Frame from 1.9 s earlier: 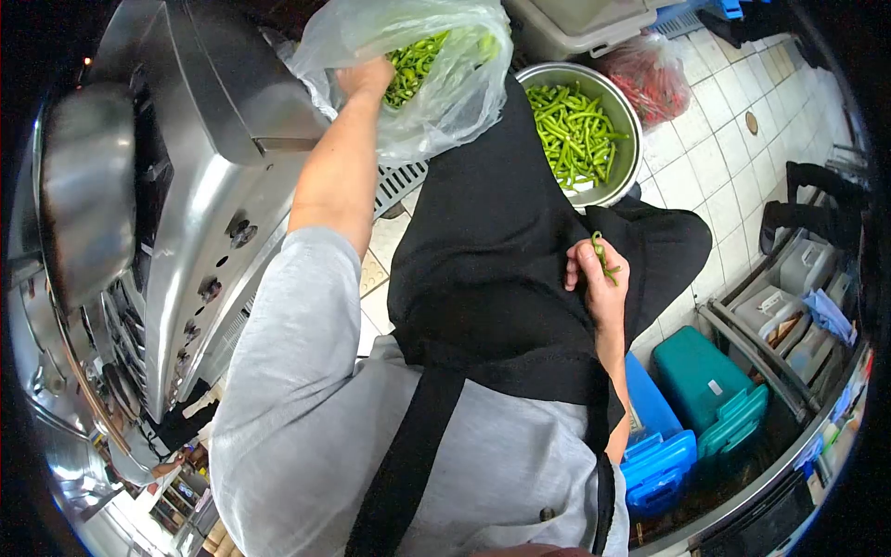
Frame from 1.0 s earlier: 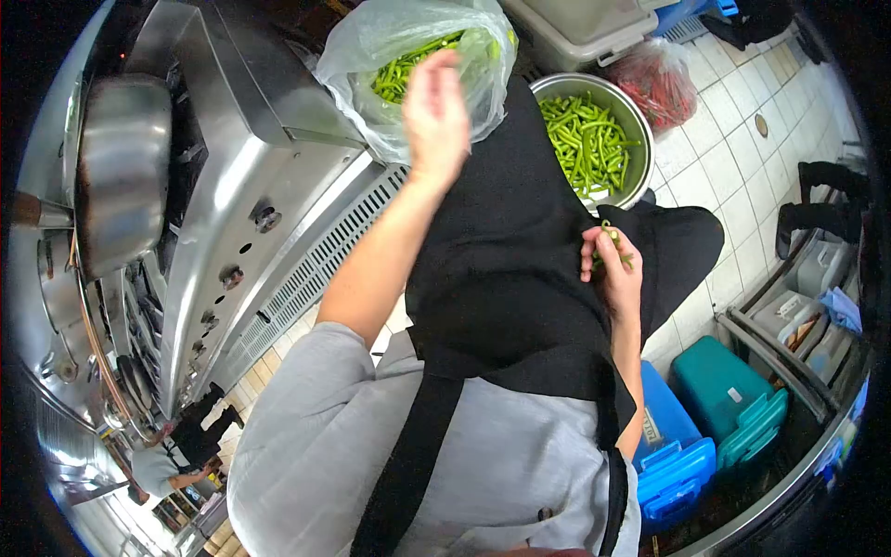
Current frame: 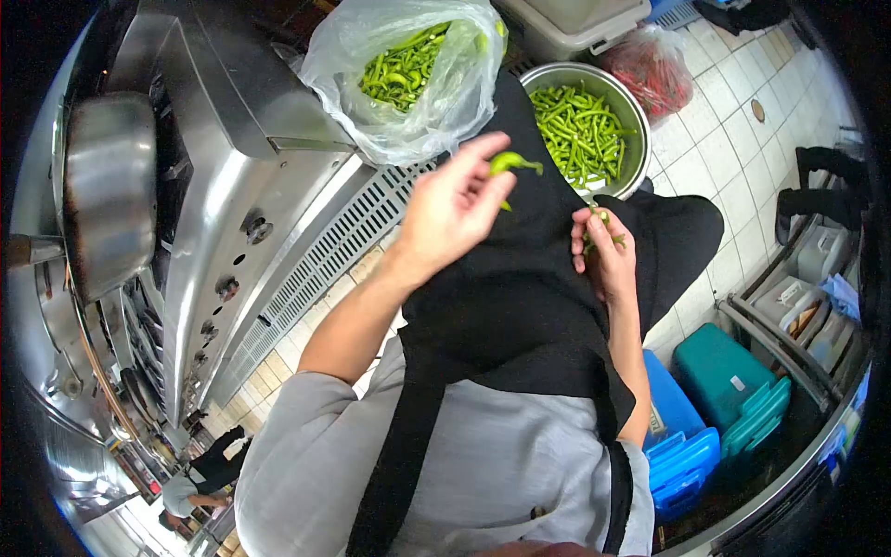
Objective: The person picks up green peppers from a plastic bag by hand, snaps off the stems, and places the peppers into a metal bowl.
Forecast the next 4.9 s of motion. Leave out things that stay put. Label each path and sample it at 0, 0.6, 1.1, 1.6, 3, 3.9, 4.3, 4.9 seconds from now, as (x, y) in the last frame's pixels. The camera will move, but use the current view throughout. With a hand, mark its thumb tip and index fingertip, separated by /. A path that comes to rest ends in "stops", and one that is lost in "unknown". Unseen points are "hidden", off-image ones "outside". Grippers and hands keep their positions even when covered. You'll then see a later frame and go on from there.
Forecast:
clear plastic bag of green peppers: (406, 77) (406, 77) (406, 77) (408, 67) (430, 51) (430, 51) (430, 51) (427, 40)
bunch of pepper stems: (600, 228) (622, 243) (612, 247) (440, 105) hidden hidden hidden hidden
curved green pepper: (505, 166) (590, 228) hidden hidden hidden hidden hidden hidden
green pepper: hidden hidden hidden hidden (411, 33) (575, 207) hidden hidden
left hand: (508, 177)/(502, 146) (585, 239)/(594, 215) (594, 146)/(581, 95) (449, 147)/(452, 136) (413, 39)/(409, 42) (569, 223)/(575, 196) (595, 149)/(586, 137) (473, 157)/(476, 130)
right hand: (591, 217)/(576, 217) (602, 228)/(592, 222) (603, 233)/(593, 231) (414, 113)/(418, 113) (539, 123)/(527, 108) (571, 236)/(566, 241) (556, 238)/(554, 232) (446, 81)/(463, 46)

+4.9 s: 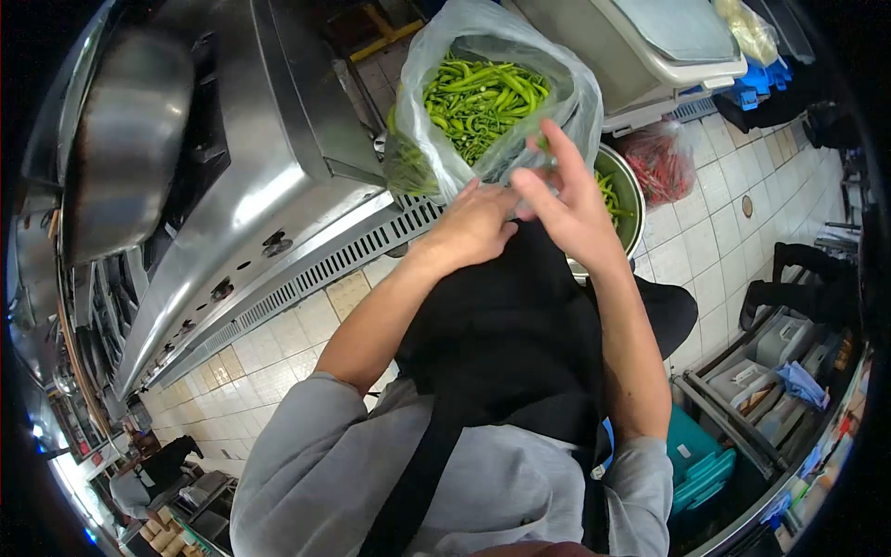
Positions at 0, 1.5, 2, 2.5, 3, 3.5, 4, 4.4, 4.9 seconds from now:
clear plastic bag of green peppers: (494, 103) (484, 119) stops
pair of long green peppers: hidden hidden hidden hidden (499, 213) (582, 243) (595, 249) (587, 288) (600, 249)
left hand: (508, 229)/(516, 204) (543, 101)/(533, 97) (524, 110)/(514, 105) (434, 74)/(431, 62) (491, 184)/(491, 160) (593, 257)/(591, 221) (600, 270)/(608, 237) (603, 269)/(608, 263) (611, 205)/(623, 206)
right hand: (524, 168)/(539, 131) (597, 270)/(597, 254) (602, 282)/(603, 265) (590, 275)/(588, 258) (591, 285)/(587, 264) (572, 300)/(570, 287) (577, 307)/(579, 297) (588, 319)/(584, 317) (594, 314)/(579, 304)

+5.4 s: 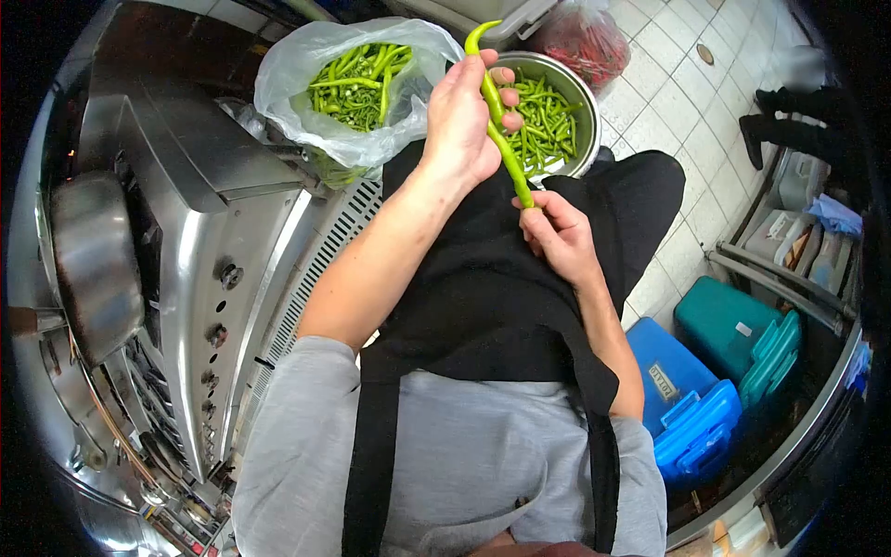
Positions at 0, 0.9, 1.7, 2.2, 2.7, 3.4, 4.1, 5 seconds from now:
pair of long green peppers: (497, 123) (517, 134) hidden hidden hidden hidden hidden hidden
long green pepper: hidden hidden (385, 84) (413, 132) (512, 141) (513, 177) hidden hidden
small green pepper stems: hidden (542, 228) (557, 202) (545, 200) (528, 211) (525, 227) (534, 204) hidden
left hand: (475, 57)/(498, 58) (497, 64)/(510, 69) (390, 97)/(377, 99) (422, 151)/(429, 141) (525, 190)/(523, 177) (520, 198)/(523, 211) (470, 88)/(463, 97) (381, 88)/(371, 78)
right hand: (529, 211)/(517, 208) (543, 233)/(530, 229) (551, 197)/(539, 200) (537, 197)/(524, 192) (523, 210)/(514, 212) (526, 226)/(518, 228) (534, 211)/(520, 209) (542, 200)/(534, 197)

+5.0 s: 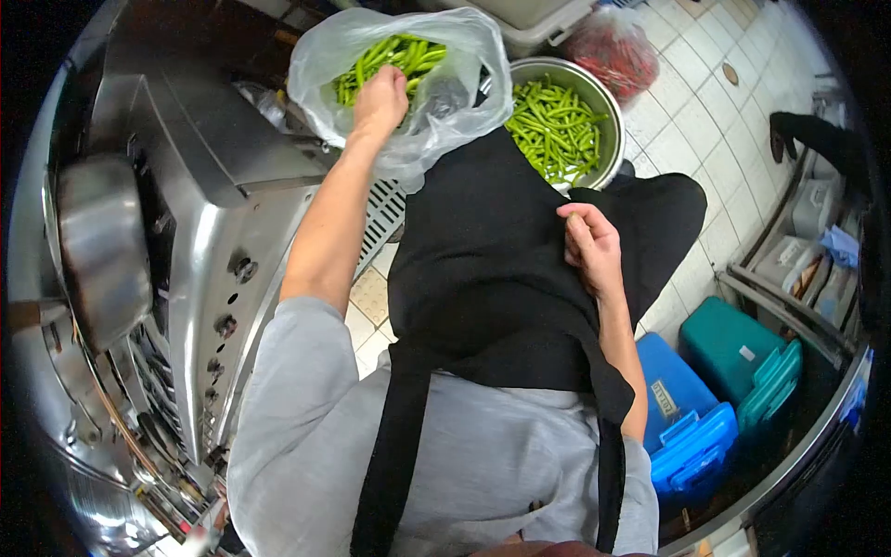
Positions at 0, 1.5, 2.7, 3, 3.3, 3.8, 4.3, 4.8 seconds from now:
long green pepper: hidden hidden hidden hidden hidden (436, 165) (544, 182) hidden
small green pepper stems: hidden (542, 230) (564, 232) (557, 213) (557, 218) (553, 212) (562, 228) (561, 231)
left hand: (411, 86)/(401, 75) (532, 230)/(522, 221) (535, 109)/(545, 87) (403, 66)/(398, 60) (405, 81)/(400, 71) (435, 169)/(444, 151) (547, 195)/(551, 180) (519, 149)/(497, 105)
right hand: (572, 218)/(563, 213) (546, 237)/(537, 229) (568, 233)/(554, 233) (562, 218)/(546, 215) (557, 222)/(548, 219) (552, 218)/(538, 219) (552, 236)/(540, 233) (554, 238)/(544, 234)

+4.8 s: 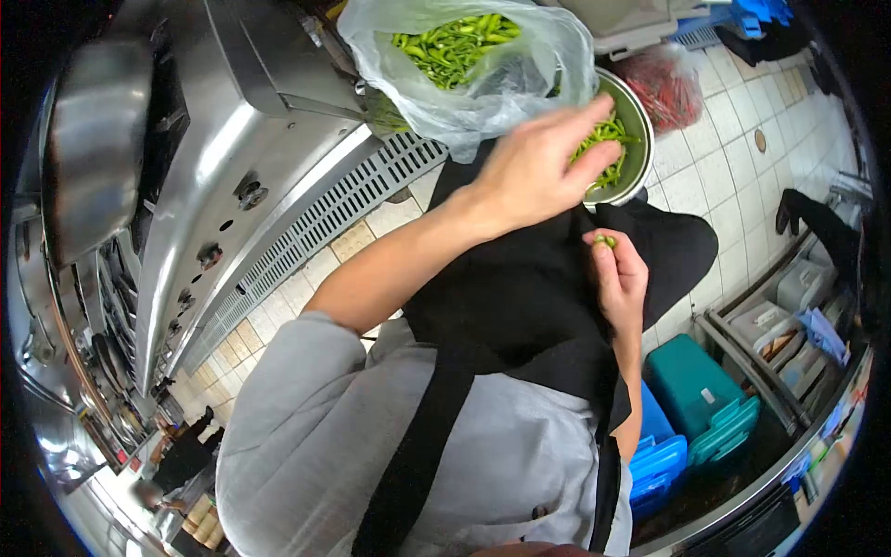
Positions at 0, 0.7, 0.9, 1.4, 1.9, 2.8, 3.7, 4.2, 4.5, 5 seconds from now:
clear plastic bag of green peppers: (466, 67) (449, 47) (457, 45) (489, 56) stops
green pepper: hidden hidden hidden hidden hidden hidden hidden (591, 151) (611, 170) (637, 224)
curved light green pepper: hidden hidden hidden hidden hidden hidden (463, 52) (572, 136) (603, 164) (656, 189)
left hand: (616, 156)/(603, 106) (437, 146)/(449, 131) (449, 119)/(459, 107) (477, 31)/(470, 29) (491, 39)/(484, 30) (483, 70)/(449, 50) (470, 33)/(473, 43) (598, 172)/(601, 161) (622, 191)/(622, 180) (652, 214)/(643, 225)
right hand: (597, 245)/(587, 238) (424, 56)/(419, 20) (484, 60)/(484, 31) (521, 50)/(514, 16) (581, 151)/(575, 135) (599, 205)/(593, 190) (600, 206)/(595, 188) (583, 211)/(578, 185) (604, 224)/(597, 203) (633, 250)/(620, 242)

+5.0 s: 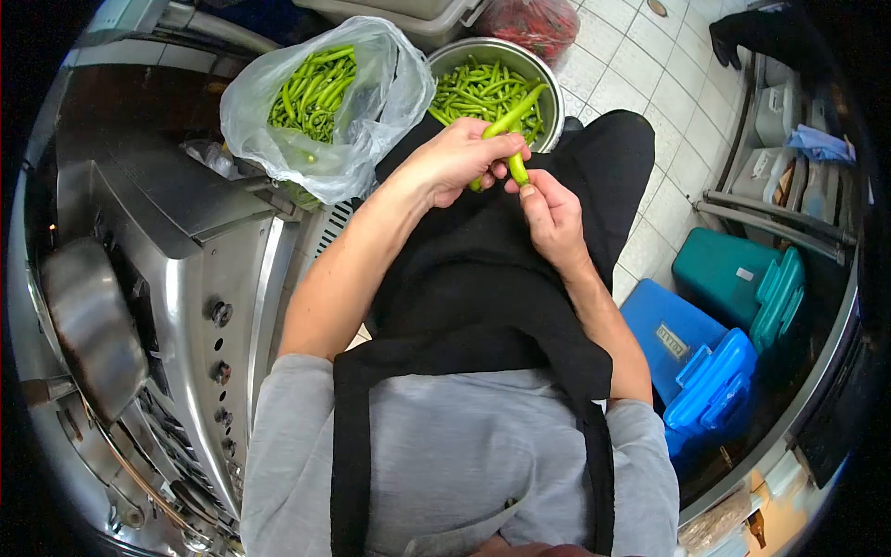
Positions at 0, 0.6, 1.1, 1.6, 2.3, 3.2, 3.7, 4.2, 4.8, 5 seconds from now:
curved light green pepper: (510, 118) (471, 76) (518, 130) (501, 112) (479, 146) hidden hidden hidden hidden hidden
small green pepper stems: hidden (526, 168) hidden hidden hidden (479, 178) (278, 148) hidden hidden hidden
left hand: (520, 143)/(522, 159) (492, 73)/(491, 90) (540, 144)/(531, 108) (493, 151)/(485, 159) (491, 159)/(496, 154) (301, 155)/(296, 147) (319, 171)/(318, 163) (293, 132)/(297, 126) (330, 97)/(324, 87) (332, 102)/(329, 90)
right hand: (526, 188)/(512, 188) (526, 176)/(511, 166) (498, 190)/(482, 196) (493, 203)/(494, 211) (505, 203)/(492, 207) (480, 184)/(467, 184) (280, 156)/(291, 149) (335, 131)/(333, 126) (343, 142)/(348, 137) (350, 141)/(354, 139)

